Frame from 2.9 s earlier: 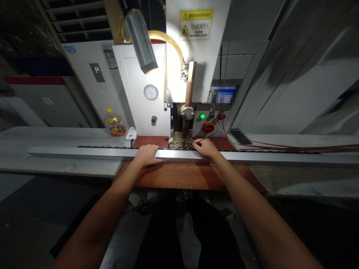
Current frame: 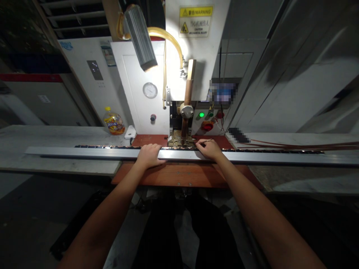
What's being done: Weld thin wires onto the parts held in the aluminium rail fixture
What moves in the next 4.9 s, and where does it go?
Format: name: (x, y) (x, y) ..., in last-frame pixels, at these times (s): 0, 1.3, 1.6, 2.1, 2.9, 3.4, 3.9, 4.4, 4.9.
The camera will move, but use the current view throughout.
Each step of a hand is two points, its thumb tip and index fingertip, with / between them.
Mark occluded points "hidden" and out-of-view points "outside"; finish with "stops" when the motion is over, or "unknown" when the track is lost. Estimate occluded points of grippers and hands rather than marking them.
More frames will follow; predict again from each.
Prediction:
left hand: (165, 160)/(161, 150) (168, 160)/(163, 151) (168, 160)/(164, 151) (169, 161)/(164, 151) (170, 160)/(165, 151) stops

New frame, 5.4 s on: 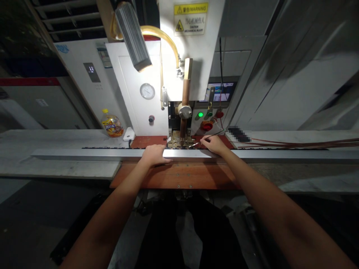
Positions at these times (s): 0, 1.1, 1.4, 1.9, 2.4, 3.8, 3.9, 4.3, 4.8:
thin copper-coloured wire: (208, 137) (201, 135) stops
left hand: (171, 161)/(164, 152) (171, 161)/(164, 152) (171, 161)/(164, 152) (172, 162)/(165, 152) (171, 161)/(166, 148) (164, 160)/(157, 151) stops
right hand: (201, 140)/(200, 144) (192, 141)/(192, 145) stops

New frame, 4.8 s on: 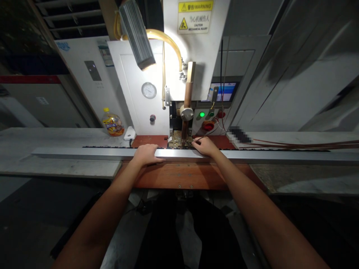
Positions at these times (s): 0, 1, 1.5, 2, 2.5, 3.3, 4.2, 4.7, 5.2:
thin copper-coloured wire: (202, 136) (202, 136) (203, 137) (203, 139) (204, 140) (204, 141) (205, 142) stops

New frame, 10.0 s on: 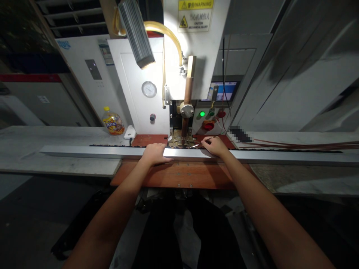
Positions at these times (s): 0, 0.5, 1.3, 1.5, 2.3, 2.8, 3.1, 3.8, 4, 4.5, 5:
thin copper-coloured wire: (210, 139) (210, 138) (204, 134) (203, 135) stops
left hand: (172, 160)/(164, 151) (172, 160)/(165, 151) (172, 160)/(165, 151) (172, 160)/(164, 151) (172, 160)/(164, 151) (172, 160)/(165, 150) (172, 161)/(167, 147) (164, 161)/(158, 146) (164, 160)/(158, 148) stops
right hand: (202, 141)/(201, 145) (202, 141)/(201, 146) (196, 139)/(195, 143) (195, 140)/(194, 145) (193, 141)/(192, 145) stops

